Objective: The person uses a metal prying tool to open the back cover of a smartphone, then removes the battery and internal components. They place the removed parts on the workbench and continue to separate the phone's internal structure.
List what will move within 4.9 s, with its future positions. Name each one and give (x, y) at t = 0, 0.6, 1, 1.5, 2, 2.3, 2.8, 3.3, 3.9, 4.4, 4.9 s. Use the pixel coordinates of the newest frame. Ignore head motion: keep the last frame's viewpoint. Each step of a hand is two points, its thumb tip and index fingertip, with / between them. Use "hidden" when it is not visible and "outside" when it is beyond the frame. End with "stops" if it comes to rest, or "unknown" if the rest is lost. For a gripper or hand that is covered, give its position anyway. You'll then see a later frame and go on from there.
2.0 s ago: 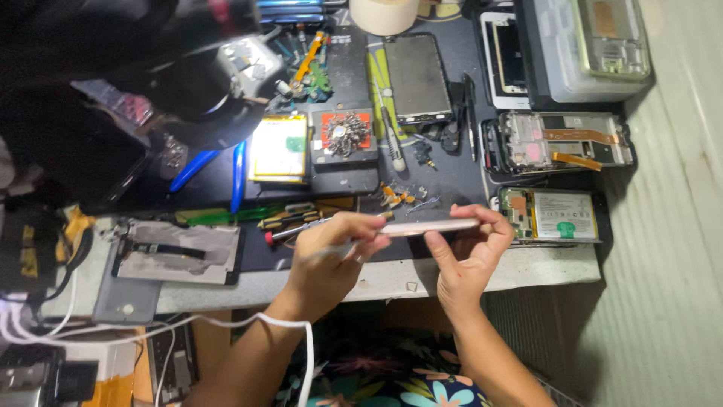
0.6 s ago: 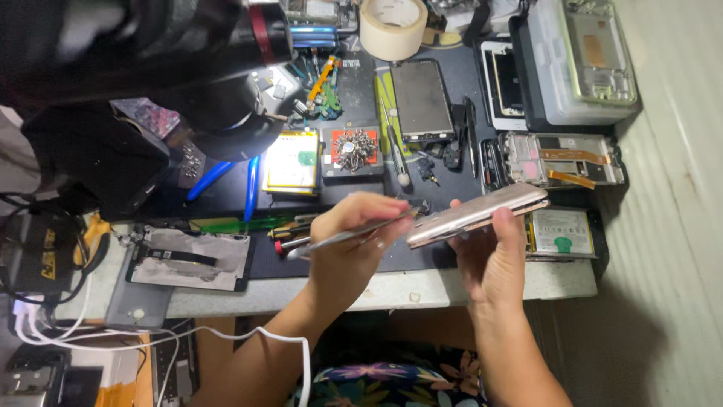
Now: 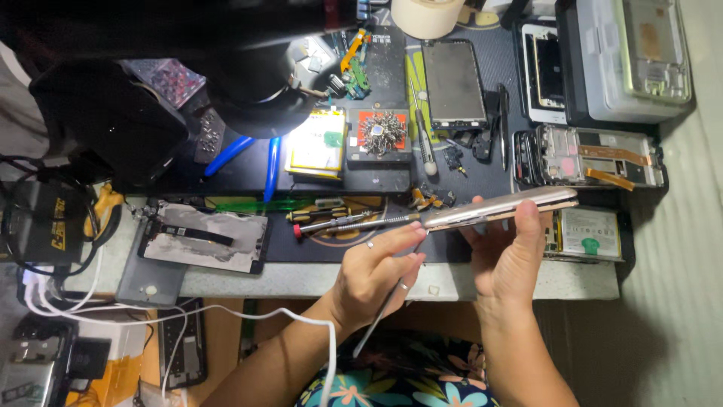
metal prying tool: (386, 298) (384, 285) (392, 295) (413, 303) (381, 275) (392, 293) (388, 297) (385, 288) (385, 237) (424, 253) (421, 250)
rose-gold phone back cover: (499, 206) (497, 204) (494, 206) (494, 206) (496, 211) (494, 212) (486, 211) (496, 205) (494, 214) (484, 225) (476, 226)
smartphone body with black battery: (502, 214) (502, 219) (493, 225) (493, 225) (494, 228) (493, 230) (487, 234) (494, 236) (501, 234) (488, 240) (482, 242)
left hand: (420, 260)/(412, 258) (432, 246)/(421, 242) (438, 259)/(423, 259) (437, 254)/(422, 260) (431, 250)/(420, 246) (430, 256)/(415, 252) (441, 252)/(416, 248) (437, 260)/(413, 254) (415, 227)/(393, 235) (449, 285)/(430, 199) (444, 292)/(423, 216)
right hand: (529, 205)/(523, 194) (548, 205)/(510, 186) (550, 195)/(485, 189) (550, 196)/(491, 191) (554, 209)/(491, 199) (551, 212)/(493, 202) (542, 219)/(478, 204) (556, 209)/(492, 182) (532, 228)/(509, 174) (507, 248)/(504, 186) (503, 253)/(491, 195)

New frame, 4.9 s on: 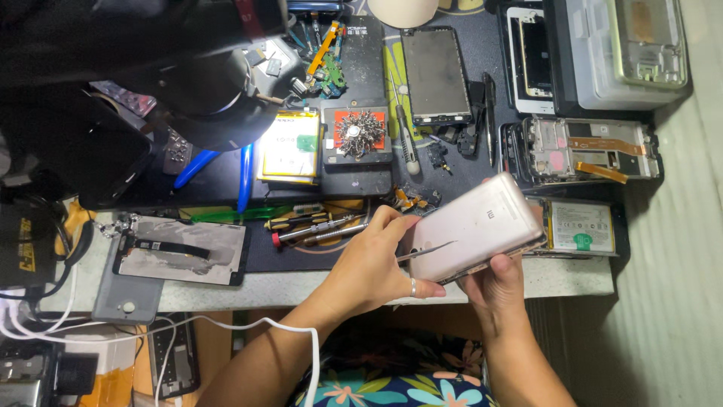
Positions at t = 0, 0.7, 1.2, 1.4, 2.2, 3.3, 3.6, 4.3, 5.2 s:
metal prying tool: (415, 254) (410, 239) (392, 238) (395, 234) (378, 221) (367, 209) (377, 204) (408, 198) (347, 236)
rose-gold phone back cover: (472, 228) (473, 230) (465, 222) (465, 223) (443, 200) (448, 197) (454, 196) (452, 216) (448, 202)
smartphone body with black battery: (479, 244) (480, 246) (481, 248) (478, 246) (489, 244) (466, 263) (459, 263) (435, 252) (431, 251)
left hand: (439, 299)/(417, 218) (441, 297)/(417, 219) (432, 288)/(424, 227) (433, 285)/(420, 223) (415, 267)/(412, 215) (406, 244)/(412, 210) (414, 245)/(405, 207) (426, 249)/(407, 211) (362, 229)/(362, 232)
right hand: (499, 259)/(489, 193) (500, 261)/(489, 214) (503, 256)/(480, 206) (500, 258)/(482, 207) (536, 263)/(497, 196) (467, 308)/(519, 235) (464, 298)/(514, 235) (444, 288)/(470, 234) (492, 200)/(500, 200)

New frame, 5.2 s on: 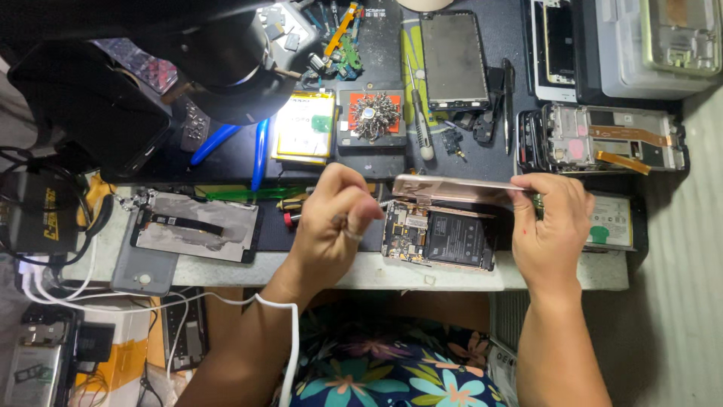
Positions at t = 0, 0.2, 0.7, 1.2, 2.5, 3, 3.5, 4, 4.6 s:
metal prying tool: (359, 217) (364, 233) (376, 277) (371, 257) (376, 286) (373, 286) (393, 283) (402, 265) (384, 253)
rose-gold phone back cover: (463, 189) (462, 189) (462, 188) (461, 188) (490, 184) (473, 220) (469, 188) (481, 75) (464, 72)
left hand: (375, 209)/(374, 214) (405, 245)/(392, 230) (394, 252)/(405, 241) (387, 248)/(397, 235) (395, 257)/(405, 252) (391, 260)/(402, 252) (400, 274)/(416, 260) (399, 273)/(414, 258) (386, 254)/(408, 239)
right hand: (509, 188)/(518, 188) (502, 191)/(513, 177) (486, 195)/(503, 173) (480, 194)/(500, 175) (544, 193)/(550, 178) (518, 254)/(521, 228) (498, 248)/(510, 215) (476, 135)/(503, 95) (482, 232)/(498, 214)

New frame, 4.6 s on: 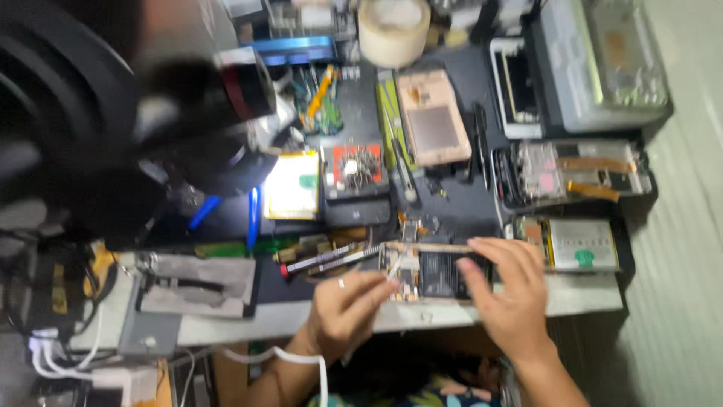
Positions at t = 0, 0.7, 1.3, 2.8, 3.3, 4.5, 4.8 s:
metal prying tool: (373, 296) (352, 318) (382, 313) (374, 338) (377, 342) (382, 344) (393, 350)
smartphone body with black battery: (435, 271) (430, 272) (430, 270) (427, 270) (424, 267) stops
left hand: (375, 296)/(392, 281) (381, 295)/(378, 285) (391, 295)/(401, 280) (386, 318)/(389, 300) (395, 323)/(395, 307) (400, 328)/(402, 313) (404, 329)/(399, 325)
right hand: (464, 264)/(476, 246) (416, 305)/(424, 253) (415, 304)/(428, 246) (412, 308)/(417, 251) (411, 303)/(417, 248) (420, 288)/(420, 263) (419, 288)/(421, 257)

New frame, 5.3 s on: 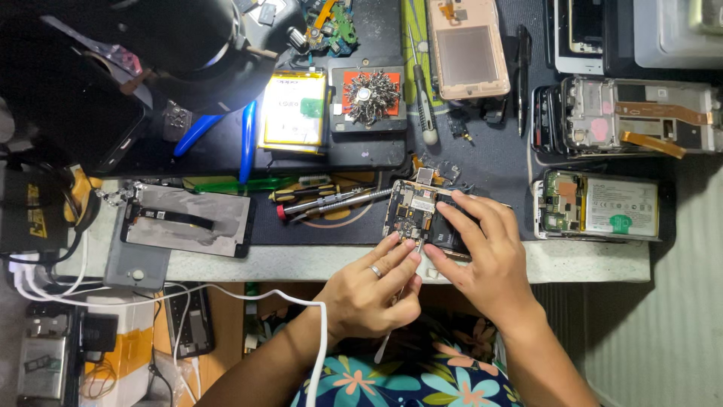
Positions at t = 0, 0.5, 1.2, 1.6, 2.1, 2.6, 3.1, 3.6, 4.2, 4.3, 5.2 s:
metal prying tool: (398, 303) (389, 298) (365, 285) (402, 291) (409, 307) (406, 304) (415, 306) (410, 307) (420, 303) (422, 302) (414, 292)
left hand: (414, 283)/(404, 291) (405, 272)/(409, 268) (391, 250)/(397, 247) (415, 286)/(425, 268) (418, 302)/(416, 291) (417, 292)/(411, 300) (422, 298)/(428, 283) (412, 300)/(425, 291) (419, 315)/(434, 302) (420, 315)/(433, 303) (417, 304)/(427, 298)
right hand: (430, 246)/(444, 204) (534, 246)/(544, 243) (501, 252)/(534, 219) (456, 253)/(468, 203) (450, 254)/(467, 195) (451, 258)/(467, 193) (450, 252)/(470, 198) (450, 257)/(468, 202) (453, 262)/(462, 202) (453, 260)/(463, 200) (453, 262)/(458, 205)

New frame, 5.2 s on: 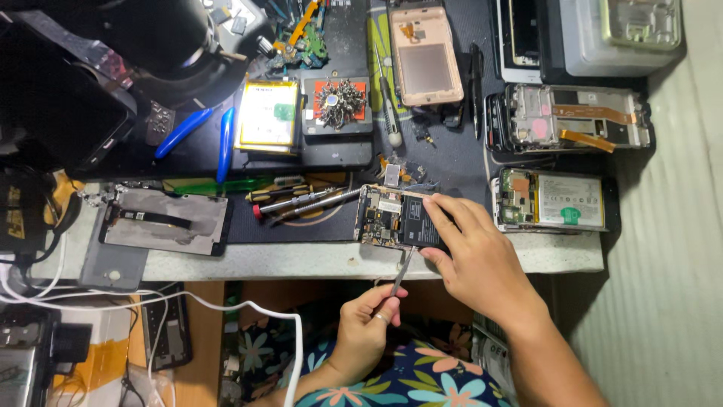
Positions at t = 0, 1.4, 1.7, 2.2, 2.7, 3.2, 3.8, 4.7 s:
metal prying tool: (394, 291) (402, 302) (408, 303) (406, 302) (410, 303) (410, 306) (415, 304) (415, 302)
left hand: (398, 301)/(407, 296) (403, 306)/(416, 304) (409, 311)/(422, 308) (406, 312)/(415, 306) (409, 310)/(422, 312) (410, 312)/(423, 314) (416, 311)/(424, 311) (417, 308)/(426, 306)
right hand: (427, 254)/(429, 199) (441, 264)/(442, 205) (442, 263)/(446, 204) (440, 267)/(446, 209) stops

